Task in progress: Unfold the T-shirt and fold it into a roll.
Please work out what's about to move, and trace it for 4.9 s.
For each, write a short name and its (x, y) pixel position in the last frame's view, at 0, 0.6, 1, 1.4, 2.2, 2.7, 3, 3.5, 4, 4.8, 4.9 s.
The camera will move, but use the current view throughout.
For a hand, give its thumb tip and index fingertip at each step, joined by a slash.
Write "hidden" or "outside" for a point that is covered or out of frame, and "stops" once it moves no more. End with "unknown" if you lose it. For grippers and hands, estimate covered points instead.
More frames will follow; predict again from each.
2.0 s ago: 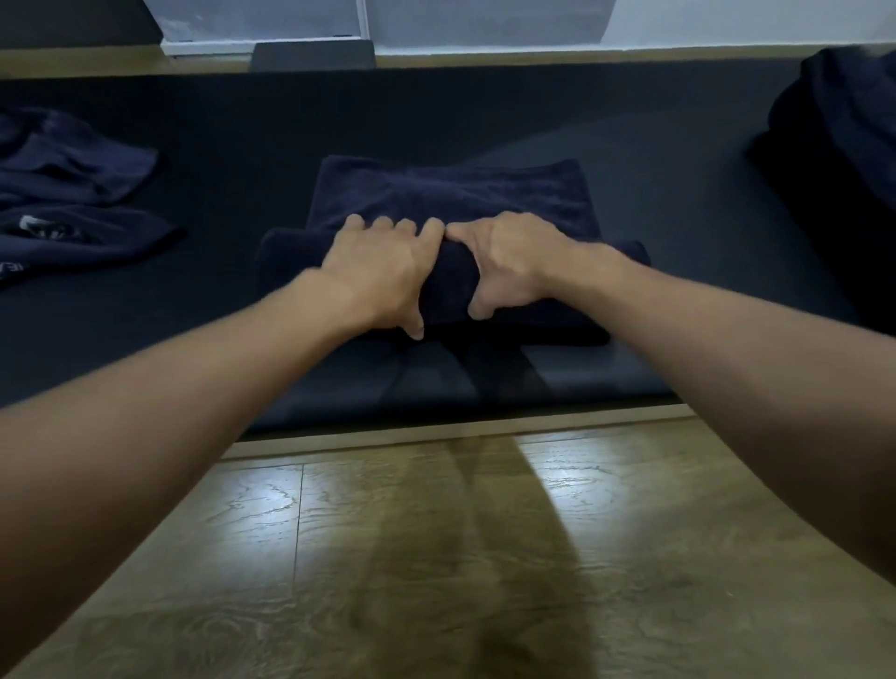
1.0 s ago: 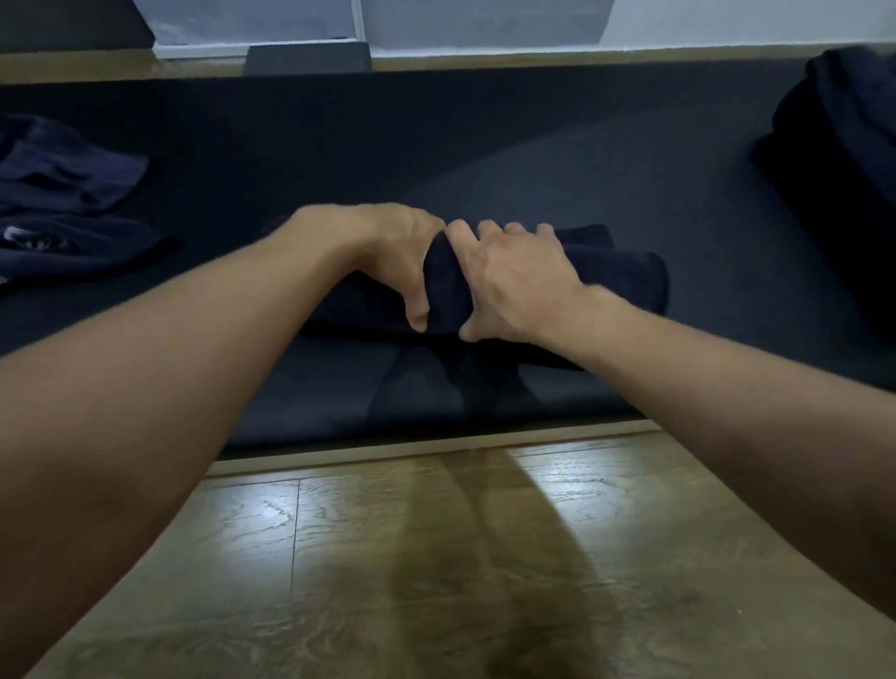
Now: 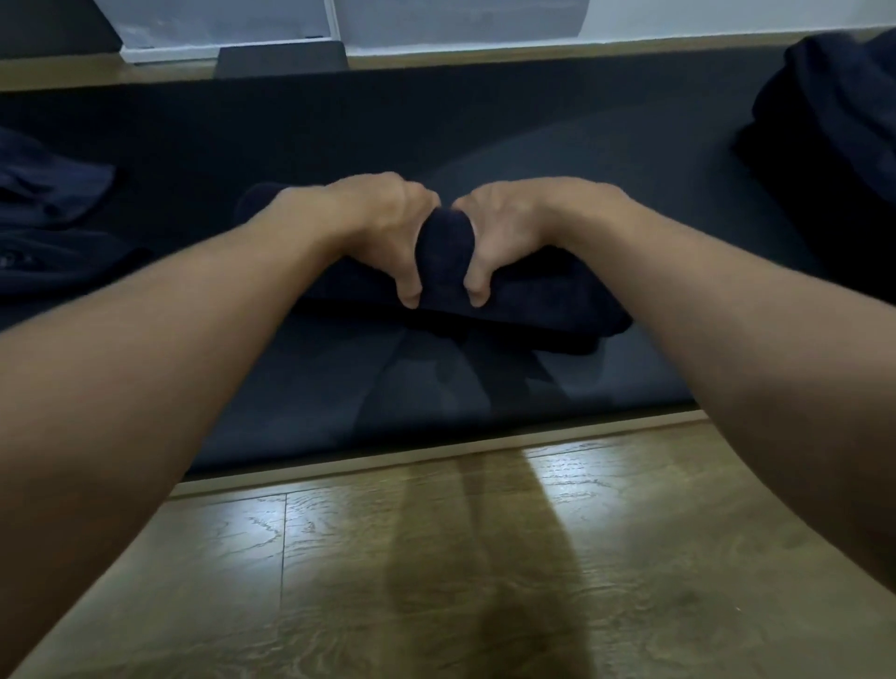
large navy towel: (442, 263) (443, 241) (448, 227) (476, 232) (771, 110) (810, 150) (808, 155) (828, 121) stops
left hand: (414, 309)/(420, 237) (408, 287)/(422, 194) (428, 278)/(418, 159) (456, 230)/(403, 225) (869, 135)/(772, 174) (863, 226)/(777, 218) (871, 220)/(778, 218) (671, 92)/(609, 106) outside outside outside
right hand: (471, 310)/(457, 251) (471, 292)/(467, 226) (486, 274)/(483, 183) (476, 265)/(497, 217) (776, 122)/(752, 148) (844, 197)/(860, 155) (849, 199)/(850, 161) (684, 104)/(696, 75) outside outside outside

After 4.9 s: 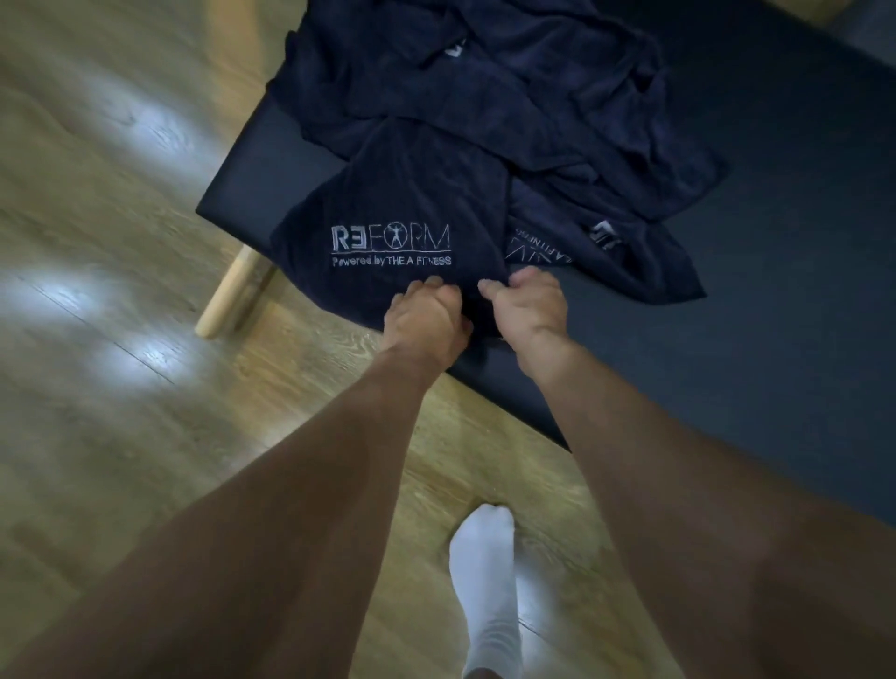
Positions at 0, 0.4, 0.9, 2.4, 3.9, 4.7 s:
small navy towel with logo: (399, 224) hidden hidden hidden outside outside
left hand: (464, 309)/(451, 299) (865, 223)/(850, 193) unknown
right hand: (489, 270)/(501, 283) outside unknown

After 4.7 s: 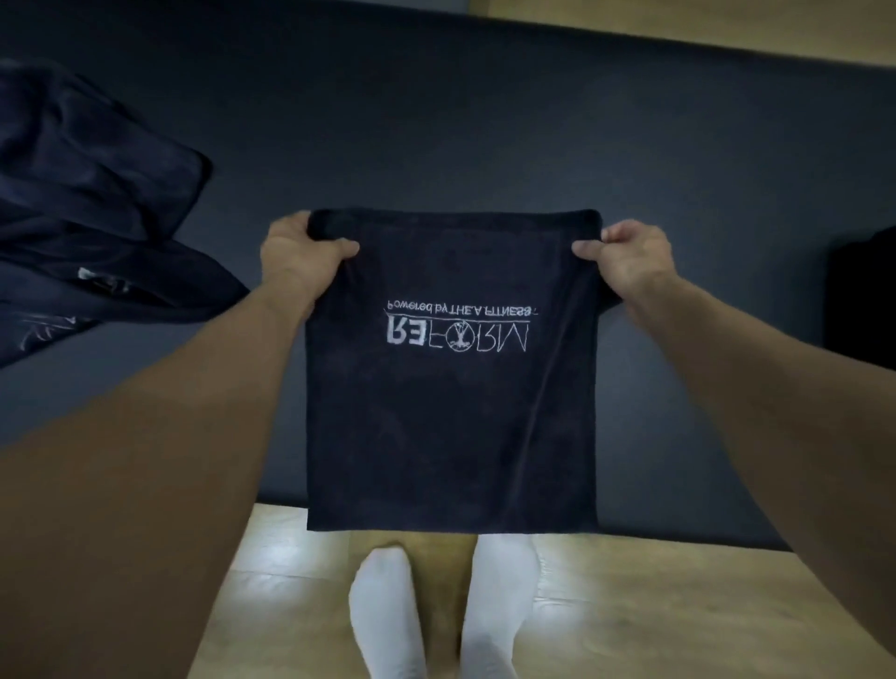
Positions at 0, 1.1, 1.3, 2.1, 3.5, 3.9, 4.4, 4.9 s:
small navy towel with logo: (452, 371) (509, 193) (485, 295) (495, 215) (498, 219) (427, 244) (415, 273) (407, 265)
left hand: (355, 242)/(339, 224) (268, 285)/(276, 260) (323, 345)/(326, 340) (383, 104)/(361, 72) (400, 246)/(405, 225) (412, 262)/(365, 244) (382, 332)/(348, 269) (365, 338)/(369, 326)
right hand: (576, 240)/(598, 239) (734, 328)/(737, 297) (645, 381)/(641, 368) (640, 156)/(656, 145) (573, 191)/(597, 149) (496, 298)/(516, 267) (493, 369)/(473, 327) (481, 326)/(487, 320)

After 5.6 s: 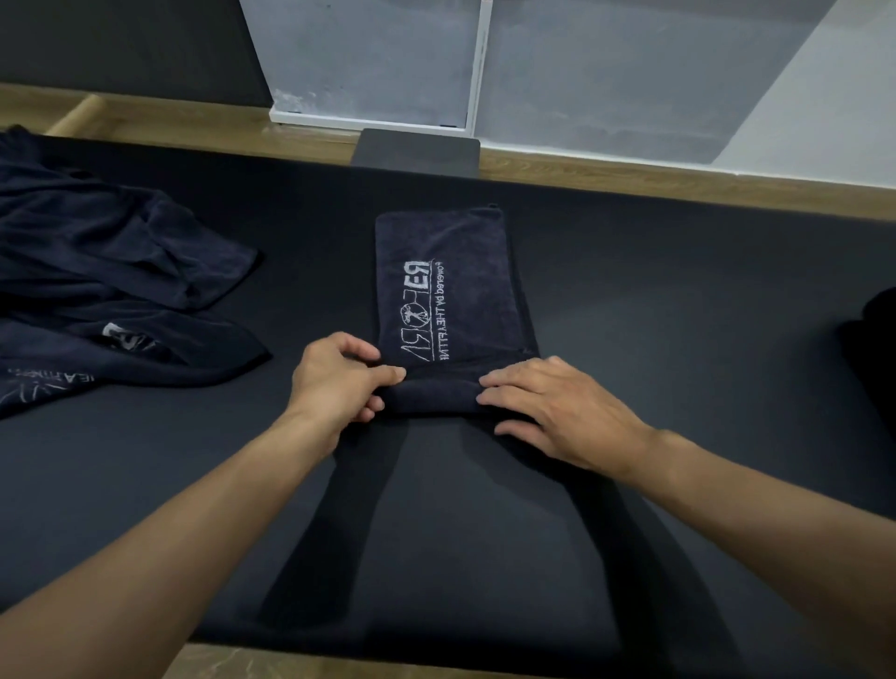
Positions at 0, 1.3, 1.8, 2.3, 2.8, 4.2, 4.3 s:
left hand: (401, 367)/(378, 356) (418, 351)/(416, 338) (426, 347)/(420, 343) (424, 356)/(431, 330) (433, 322)/(426, 321) (448, 300)/(440, 295) (449, 307)/(434, 289)
right hand: (497, 424)/(483, 396) (492, 373)/(482, 336) (495, 370)/(475, 350) (488, 362)/(477, 325) (486, 345)/(472, 308) (486, 353)/(486, 309) (495, 359)/(489, 310)

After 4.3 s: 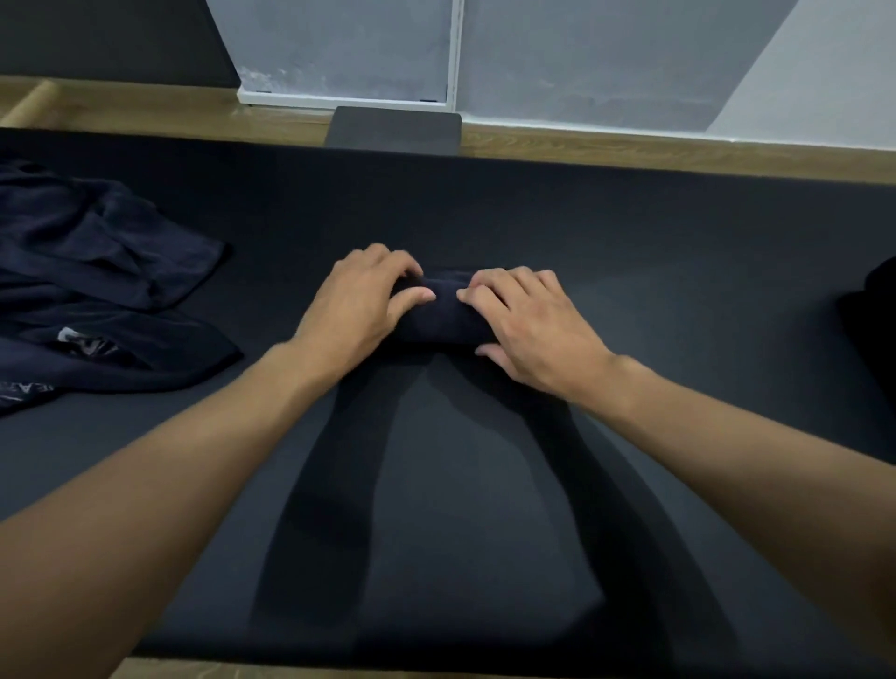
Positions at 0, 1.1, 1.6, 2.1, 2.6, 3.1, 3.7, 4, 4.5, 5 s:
small navy towel with logo: (442, 309) (475, 303) (766, 348) (869, 353) (889, 339) (884, 328) stops
small navy towel with logo: (105, 357) (105, 357) (105, 357) (105, 357) (105, 357) (105, 357) (105, 357) (105, 357) (17, 356) (7, 234)
left hand: (428, 295)/(413, 276) (445, 306)/(425, 255) (763, 266)/(739, 286) (862, 278)/(844, 274) outside/(827, 281) (856, 300)/(820, 306) (622, 199)/(618, 227) (245, 193)/(265, 215) (57, 387)/(19, 346) outside
right hand: (480, 349)/(471, 297) (506, 323)/(511, 296) (854, 400)/(826, 386) outside outside outside/(864, 403) (625, 231)/(595, 243) (287, 196)/(273, 205) (97, 375)/(111, 322) (76, 158)/(70, 164)

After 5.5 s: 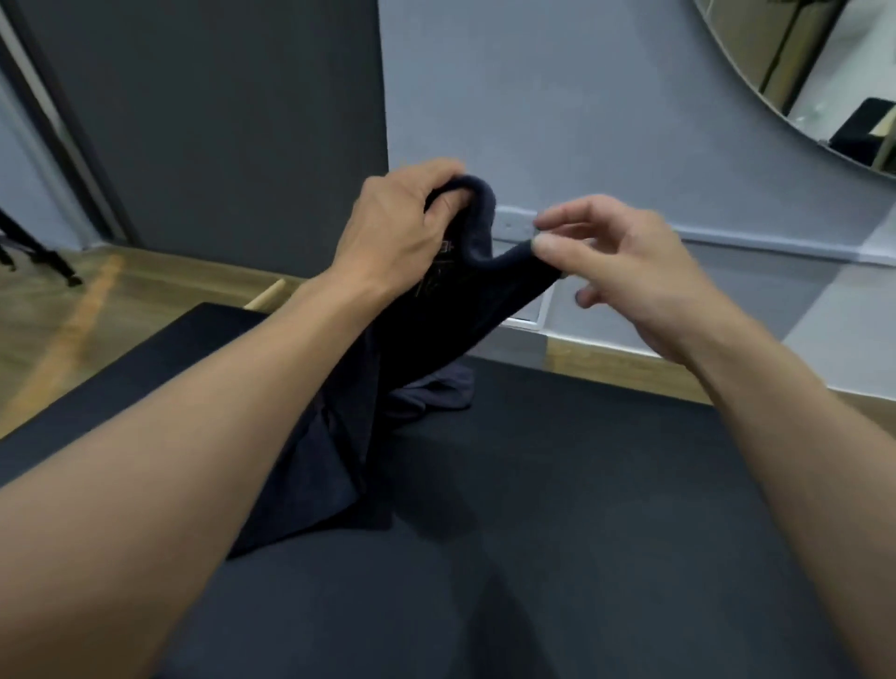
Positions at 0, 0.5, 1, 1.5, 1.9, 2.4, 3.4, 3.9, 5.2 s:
small navy towel with logo: (427, 315) (415, 296) (510, 89) (606, 249) (648, 163) (682, 168) (568, 466) (569, 470) (599, 307)
left hand: (463, 190)/(470, 199) (445, 223)/(425, 209) outside outside outside outside (505, 342)/(502, 336) (550, 382)/(534, 357) (529, 238)/(537, 233)
right hand: (537, 250)/(541, 238) (544, 232)/(532, 241) outside outside outside outside (696, 387)/(697, 376) (631, 406)/(633, 387) (828, 279)/(797, 268)

